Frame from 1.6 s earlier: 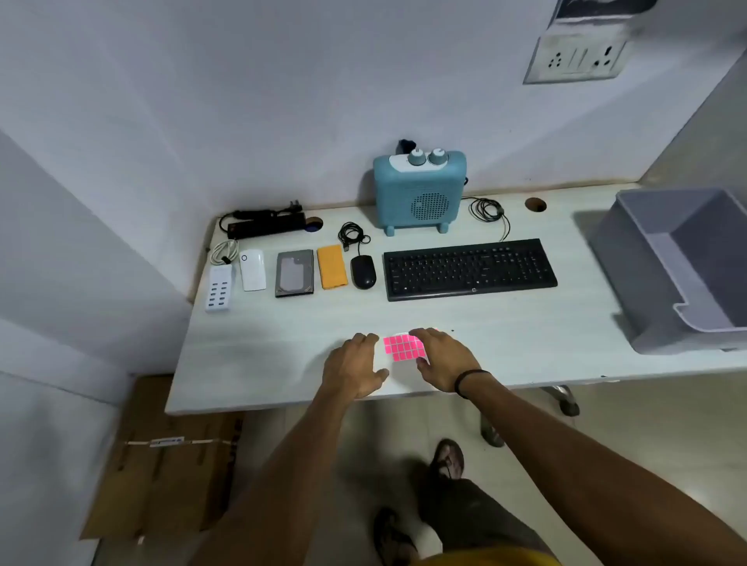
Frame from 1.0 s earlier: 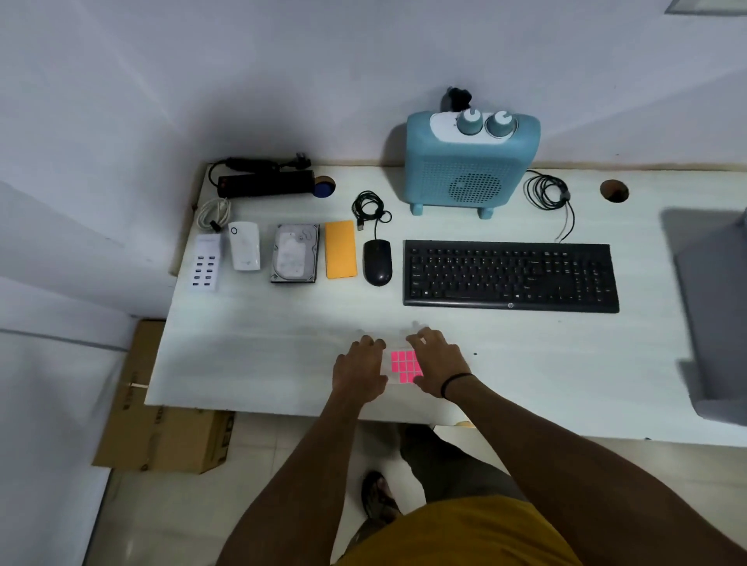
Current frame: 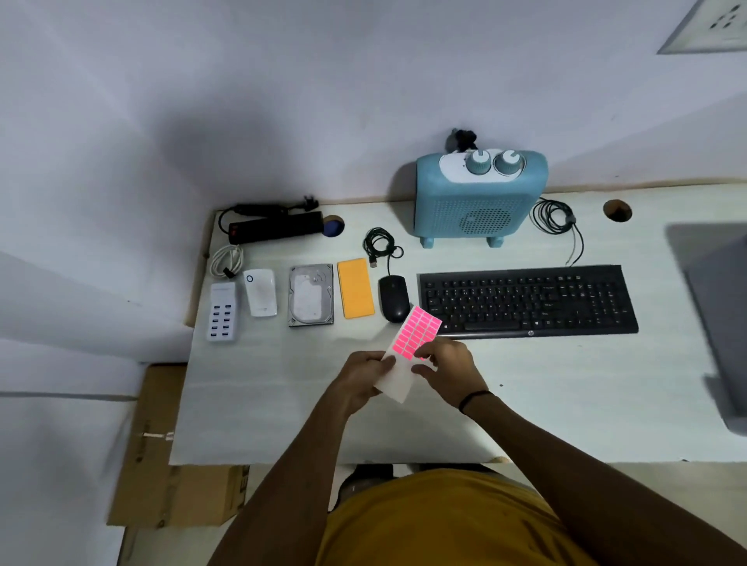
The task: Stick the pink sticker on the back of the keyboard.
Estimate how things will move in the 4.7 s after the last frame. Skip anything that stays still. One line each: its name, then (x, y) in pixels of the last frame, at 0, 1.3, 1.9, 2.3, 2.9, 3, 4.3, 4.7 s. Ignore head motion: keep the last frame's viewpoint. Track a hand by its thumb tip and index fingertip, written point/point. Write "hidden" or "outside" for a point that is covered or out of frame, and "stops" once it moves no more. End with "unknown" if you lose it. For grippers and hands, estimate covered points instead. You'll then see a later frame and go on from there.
sheet of pink stickers: (405, 354) (381, 381) (398, 361) stops
black keyboard: (526, 301) (526, 301) (526, 301) (526, 301) (527, 311) (529, 311) (524, 335) (525, 329)
small pink sticker: hidden (423, 361) (432, 335) (445, 307) (464, 315) (469, 316) (457, 318) (471, 337)
left hand: (393, 359)/(395, 358) (369, 392)/(356, 391) (430, 333)/(431, 332) (440, 302)/(443, 303) (463, 314)/(464, 315) (467, 314)/(468, 313) (456, 321)/(453, 315) (472, 338)/(469, 335)
right hand: (414, 367)/(416, 354) (424, 362)/(425, 369) (439, 335)/(437, 342) (464, 314)/(471, 298) (507, 309)/(507, 282) (510, 307)/(510, 282) (517, 369)/(506, 349) (488, 345)/(495, 344)

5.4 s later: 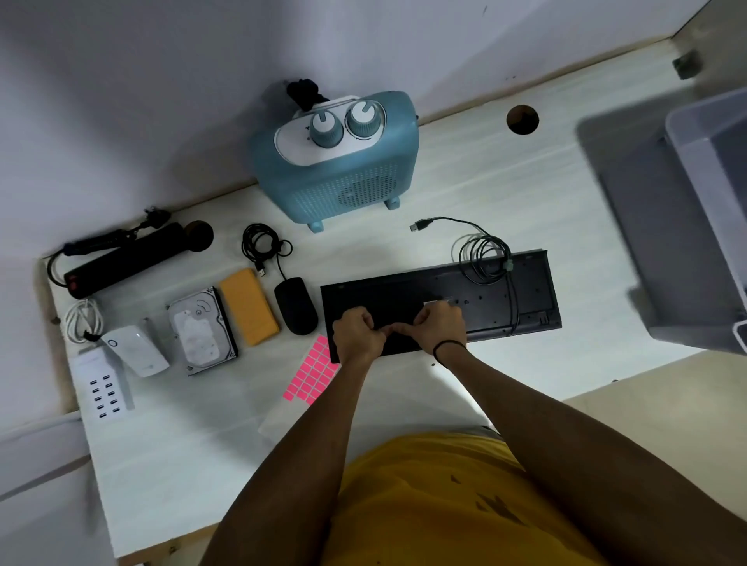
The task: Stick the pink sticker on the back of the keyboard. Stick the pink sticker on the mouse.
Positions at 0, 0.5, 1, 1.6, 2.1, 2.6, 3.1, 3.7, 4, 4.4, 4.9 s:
sheet of pink stickers: (300, 392) (300, 392) (300, 392) (300, 392) (300, 392) (300, 392) (300, 392) (300, 392) (300, 392) (300, 399) (284, 410)
black keyboard: (440, 306) (440, 306) (440, 307) (482, 282) (451, 258) (436, 262) (442, 260) stops
left hand: (394, 326)/(372, 330) (380, 332)/(374, 332) (379, 348)/(384, 337) (394, 324)/(384, 304) (386, 270)/(382, 267) (401, 302)/(371, 264) (401, 316)/(376, 242) (392, 316)/(378, 238) (360, 328)/(340, 284) (311, 390)/(287, 369) (294, 426)/(270, 404)
right hand: (390, 325)/(416, 330) (407, 322)/(415, 325) (475, 290)/(489, 266) (492, 221)/(493, 211) (450, 190)/(464, 174) (441, 303)/(429, 220) (472, 299)/(437, 217) (442, 305)/(433, 215) (369, 331)/(365, 268) (348, 390)/(330, 357) (346, 417)/(320, 377)

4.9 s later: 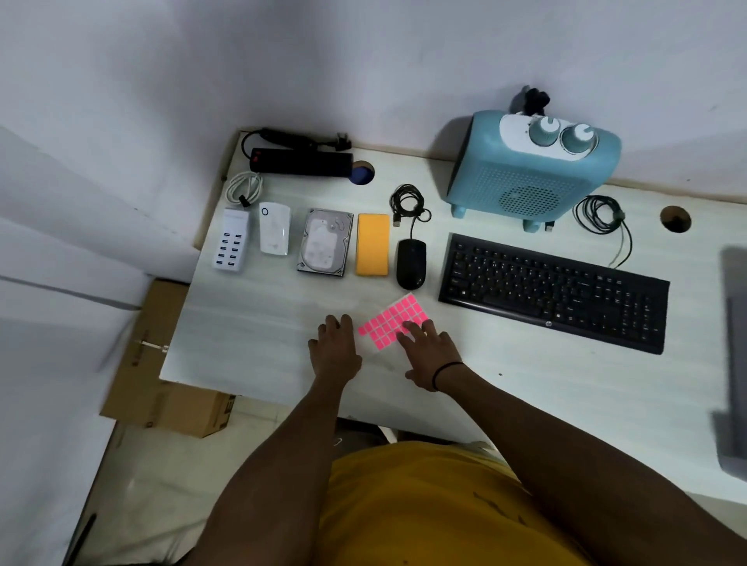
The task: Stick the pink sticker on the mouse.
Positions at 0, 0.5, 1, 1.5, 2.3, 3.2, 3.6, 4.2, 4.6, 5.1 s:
sheet of pink stickers: (369, 334) (376, 338) (372, 360) (377, 372) stops
small pink sticker: hidden hidden hidden hidden (446, 291) (447, 264) (447, 248) (431, 242) (435, 241) (426, 242)
left hand: (358, 358)/(347, 329) (364, 333)/(365, 333) (371, 353)/(377, 350) (361, 369)/(359, 361) (421, 269)/(406, 253) (412, 247)/(426, 234) (406, 246)/(428, 227) (405, 248)/(425, 227) (409, 245)/(428, 225) (436, 245)/(429, 235)
right hand: (409, 373)/(402, 329) (381, 328)/(380, 323) (379, 350)/(381, 350) (405, 348)/(401, 355) (448, 294)/(446, 297) (454, 257)/(454, 254) (448, 244)/(448, 237) (437, 249)/(438, 247) (433, 237)/(447, 247) (430, 248)/(435, 248)

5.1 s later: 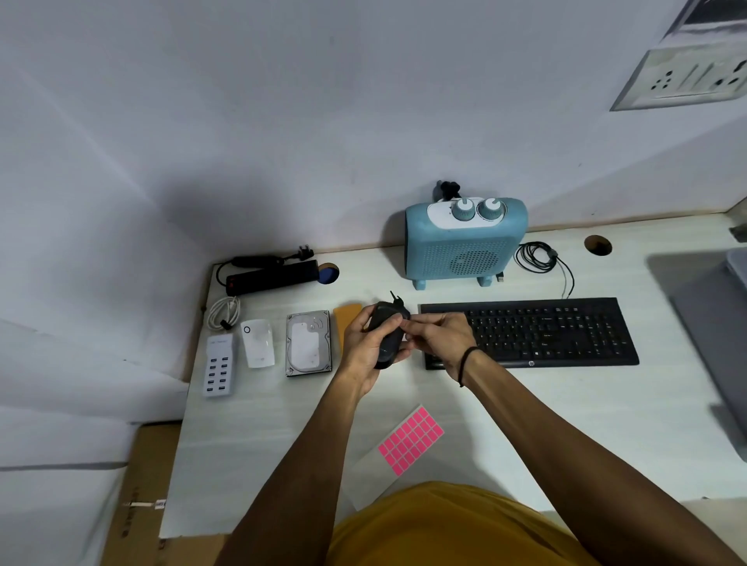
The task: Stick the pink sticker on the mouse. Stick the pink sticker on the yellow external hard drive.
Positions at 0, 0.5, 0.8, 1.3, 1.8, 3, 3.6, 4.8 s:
sheet of pink stickers: (392, 457) (392, 457) (392, 457) (392, 457) (392, 457) (390, 460) (396, 439) (394, 437)
black wired mouse: (388, 333) (378, 333) (387, 350) (389, 340) (393, 329) (394, 340) stops
small pink sticker: (395, 321) (389, 323) (399, 351) hidden hidden hidden hidden hidden
left hand: (404, 321)/(396, 313) (371, 311)/(395, 313) (387, 338)/(404, 327) (404, 344)/(380, 325) (409, 328)/(379, 319) (385, 472)/(360, 445) (385, 445)/(380, 438) (377, 438)/(377, 434)
right hand: (400, 325)/(405, 323) (411, 297)/(410, 321) (389, 309)/(388, 326) (385, 303)/(388, 298) (394, 296)/(394, 296) (407, 457)/(406, 440) (398, 442)/(395, 427) (414, 412)/(411, 421)

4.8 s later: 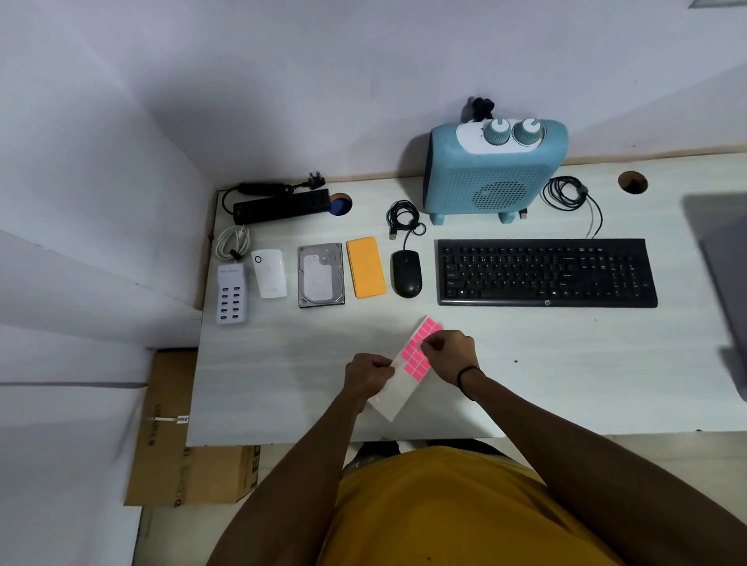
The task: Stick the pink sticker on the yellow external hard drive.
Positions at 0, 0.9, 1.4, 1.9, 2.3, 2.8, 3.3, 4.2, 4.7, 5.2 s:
yellow external hard drive: (366, 266) (367, 260) (370, 261) (387, 257) (389, 256) (391, 260) (390, 253) (378, 281) (372, 263) (370, 261)
small pink sticker: hidden (403, 268) (413, 255) (393, 244) (394, 243) (394, 249) (390, 259) (384, 273) hidden hidden
left hand: (390, 368)/(390, 365) (386, 262)/(358, 246) (386, 259)/(358, 238) (376, 244)/(381, 219) (375, 246)/(377, 216) (378, 251)/(379, 217) (393, 247)/(388, 218) (366, 258)/(368, 252) (388, 252)/(362, 234) (388, 257)/(362, 238)
right hand: (428, 345)/(425, 354) (404, 271)/(404, 272) (411, 258)/(414, 252) (406, 232)/(403, 230) (407, 239)/(405, 234) (394, 248)/(402, 248) (393, 238)/(409, 244) (386, 272)/(393, 273) (401, 268)/(401, 266) (403, 263)/(403, 263)

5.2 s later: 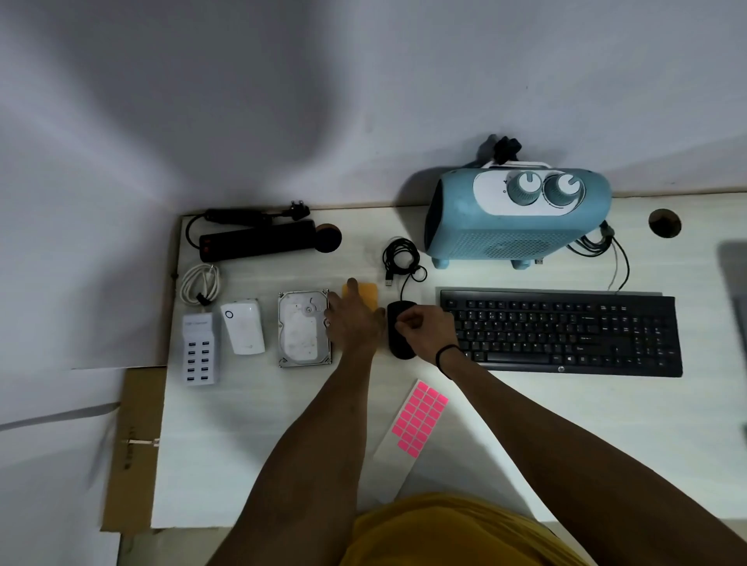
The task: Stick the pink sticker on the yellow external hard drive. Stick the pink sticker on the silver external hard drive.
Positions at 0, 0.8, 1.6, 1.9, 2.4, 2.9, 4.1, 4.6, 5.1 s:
silver hard drive: (303, 328) (303, 328) (303, 328) (303, 328) (303, 328) (303, 328) (311, 321) (308, 335) (321, 345)
small pink sticker: hidden hidden hidden hidden hidden hidden (366, 346) (335, 362) hidden
left hand: (382, 311)/(352, 286) (395, 437)/(379, 431) (406, 459)/(402, 452) (407, 461)/(412, 455) (399, 472)/(391, 460) (371, 430)/(360, 428) (329, 325)/(288, 319) (304, 340)/(291, 330) (318, 354)/(308, 343)
right hand: (400, 325)/(400, 322) (418, 452)/(417, 438) (420, 464)/(422, 444) (415, 458)/(418, 450) (424, 447)/(426, 445) (378, 415)/(382, 413) (364, 350)/(365, 347) (333, 358)/(343, 344) (341, 383)/(355, 368)

